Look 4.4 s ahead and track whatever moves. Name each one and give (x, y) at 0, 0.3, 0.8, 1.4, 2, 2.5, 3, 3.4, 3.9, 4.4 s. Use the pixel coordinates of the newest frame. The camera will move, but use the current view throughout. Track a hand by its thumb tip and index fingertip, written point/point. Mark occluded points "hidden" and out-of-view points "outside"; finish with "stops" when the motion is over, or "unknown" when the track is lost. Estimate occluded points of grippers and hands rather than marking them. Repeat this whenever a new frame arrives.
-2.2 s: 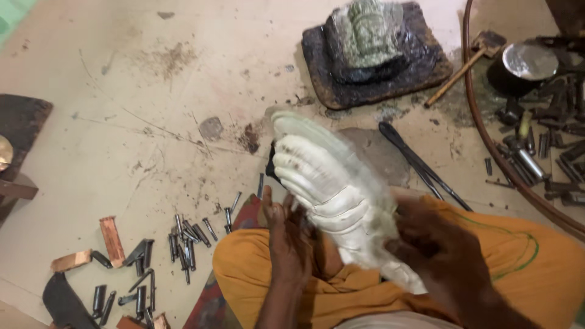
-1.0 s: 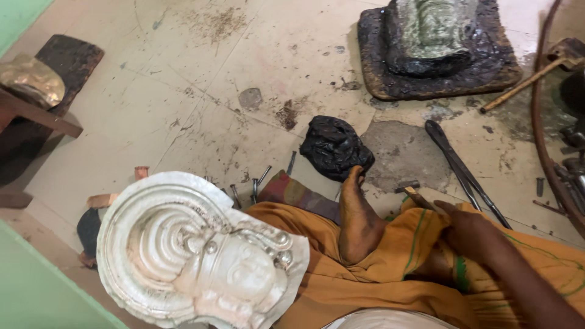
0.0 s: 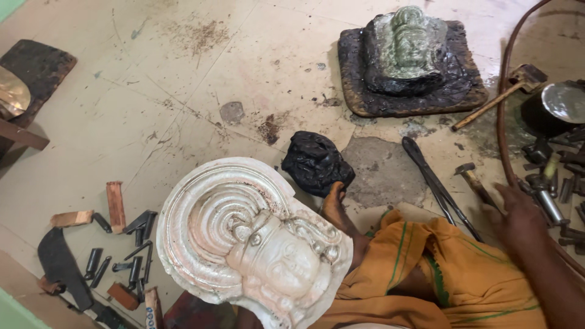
silver embossed deity face mask: (254, 242) (296, 219) (385, 179) (459, 159) (448, 157) (449, 154) (443, 150) stops
slim grey steel chisel: (272, 181) (272, 181) (272, 181) (272, 181) (272, 181) (272, 181) (272, 181) (235, 193) (192, 206) (186, 205)
left hand: (282, 226)/(308, 207) (273, 222)/(298, 202) (343, 196)/(348, 186) (232, 240)/(229, 230) (237, 241)/(234, 233) (238, 241)/(235, 232) (252, 216)/(253, 209) (278, 176)/(276, 169) (215, 213)/(209, 191) (220, 227)/(205, 204)
right hand: (485, 214)/(496, 190) (381, 300)/(383, 240) (443, 215)/(442, 208) (516, 186)/(502, 191) (494, 186)/(483, 191) (485, 190)/(489, 194) (451, 210)/(466, 201) (380, 242)/(385, 222) (383, 241)/(386, 224) (379, 240)/(381, 227)

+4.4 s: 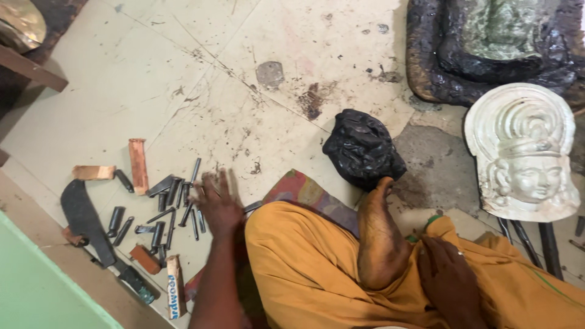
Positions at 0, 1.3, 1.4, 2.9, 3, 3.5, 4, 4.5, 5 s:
silver embossed deity face mask: (523, 154) (523, 154) (523, 154) (328, 119) (327, 120) (335, 118) (335, 121) (333, 120) (334, 115)
black lump of pitch: (363, 149) (348, 158) (348, 158) (338, 179) stops
left hand: (236, 196)/(223, 169) (353, 188)/(329, 133) (355, 188)/(330, 132) (291, 137)/(272, 134) (298, 139)/(273, 133) (303, 143)/(272, 134) (303, 143)/(277, 136) stops
right hand: (422, 252)/(427, 237) (534, 217)/(531, 221) (562, 215)/(569, 218) (354, 175)/(339, 161) (353, 183)/(340, 162) (353, 174)/(348, 153) (350, 172)/(344, 159) (349, 175)/(346, 156) (351, 171)/(346, 152)

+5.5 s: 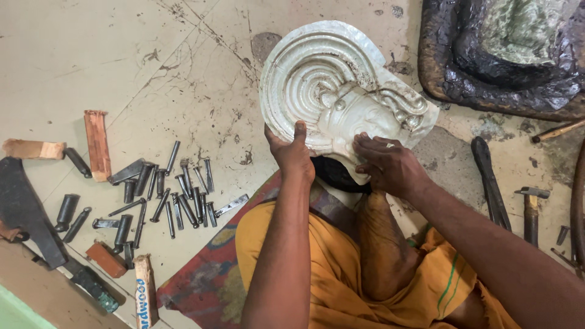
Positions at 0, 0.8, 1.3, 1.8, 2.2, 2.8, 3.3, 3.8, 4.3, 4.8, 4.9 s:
left hand: (305, 124)/(273, 114) (305, 123)/(270, 113) (307, 118)/(271, 110) (308, 118)/(278, 102) (315, 117)/(290, 99) (314, 116)/(290, 98) (314, 116)/(290, 98) (313, 116)/(289, 98) (313, 117)/(286, 101) (310, 115)/(282, 103) (310, 115)/(281, 104)
right hand: (360, 168)/(355, 145) (361, 170)/(355, 145) (363, 171)/(358, 146) (364, 169)/(358, 143) (363, 173)/(362, 147) (438, 271)/(441, 256) (434, 267)/(437, 252) (398, 196)/(396, 180) (363, 175)/(369, 147) (362, 176)/(374, 151) (362, 176)/(374, 152)

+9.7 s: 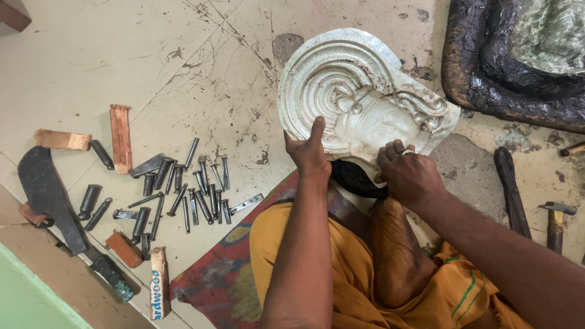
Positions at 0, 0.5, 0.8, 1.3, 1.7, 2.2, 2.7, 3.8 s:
silver embossed deity face mask: (362, 101) (362, 101) (361, 100) (363, 96) (361, 105) (366, 97) (348, 101) (410, 139)
left hand: (322, 120)/(296, 109) (321, 121)/(295, 111) (321, 120)/(296, 111) (323, 120)/(296, 109) (321, 118)/(293, 116) (180, 229)/(154, 221) (221, 276)/(195, 277) (212, 259)/(190, 249)
right hand: (377, 178)/(383, 147) (380, 176)/(384, 148) (378, 177)/(384, 148) (379, 179)/(387, 150) (378, 176)/(386, 152) (383, 166)/(388, 158) (383, 168)/(383, 156) (402, 221)/(404, 196)

